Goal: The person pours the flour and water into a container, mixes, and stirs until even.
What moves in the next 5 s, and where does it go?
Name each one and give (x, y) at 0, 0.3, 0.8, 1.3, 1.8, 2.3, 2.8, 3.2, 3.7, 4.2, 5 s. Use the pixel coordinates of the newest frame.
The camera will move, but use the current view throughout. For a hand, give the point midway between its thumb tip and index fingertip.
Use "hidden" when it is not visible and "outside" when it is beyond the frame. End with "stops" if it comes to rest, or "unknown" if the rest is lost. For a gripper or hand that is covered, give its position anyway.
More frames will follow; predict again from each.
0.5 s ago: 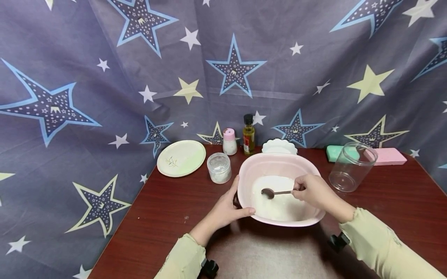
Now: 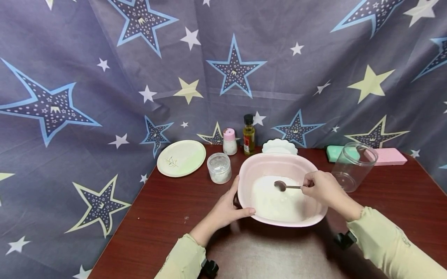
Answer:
small brown spoon: (291, 187) (299, 188) (309, 197) (302, 208) (286, 206) (275, 196) (282, 186) (296, 180) (309, 188) (310, 199) (291, 198)
right hand: (300, 189) (308, 190) (318, 196) (313, 204) (297, 204) (286, 197) (291, 186) (303, 182) (315, 188) (319, 197) (295, 194)

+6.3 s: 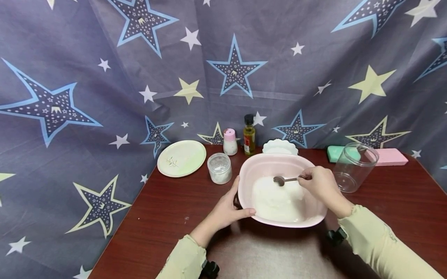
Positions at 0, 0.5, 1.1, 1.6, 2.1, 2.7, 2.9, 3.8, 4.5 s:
small brown spoon: (290, 180) (307, 187) (310, 207) (292, 209) (273, 200) (279, 186) (287, 184) (301, 201) (273, 201)
right hand: (294, 180) (312, 185) (317, 201) (300, 203) (282, 197) (287, 187) (293, 185) (308, 200) (282, 200)

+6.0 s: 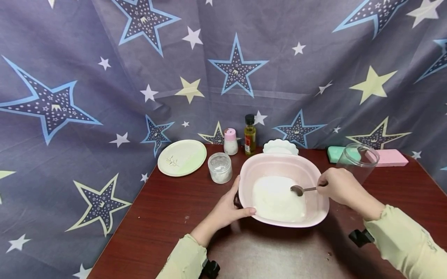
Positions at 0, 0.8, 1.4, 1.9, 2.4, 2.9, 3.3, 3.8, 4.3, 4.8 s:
small brown spoon: (308, 189) (303, 211) (279, 204) (274, 190) (283, 181) (302, 183) (310, 192) (306, 207) (282, 202) (275, 187)
right hand: (315, 190) (310, 205) (289, 202) (283, 191) (292, 185) (310, 186) (316, 193) (314, 204) (292, 202) (284, 190)

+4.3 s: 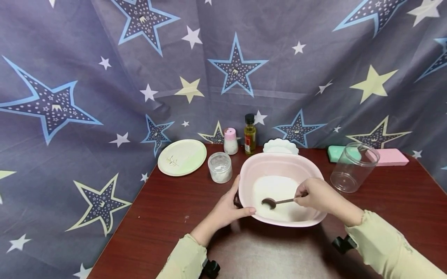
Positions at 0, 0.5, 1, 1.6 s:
small brown spoon: (281, 201) (275, 186) (292, 180) hidden
right hand: (292, 201) (284, 189) (297, 184) unknown

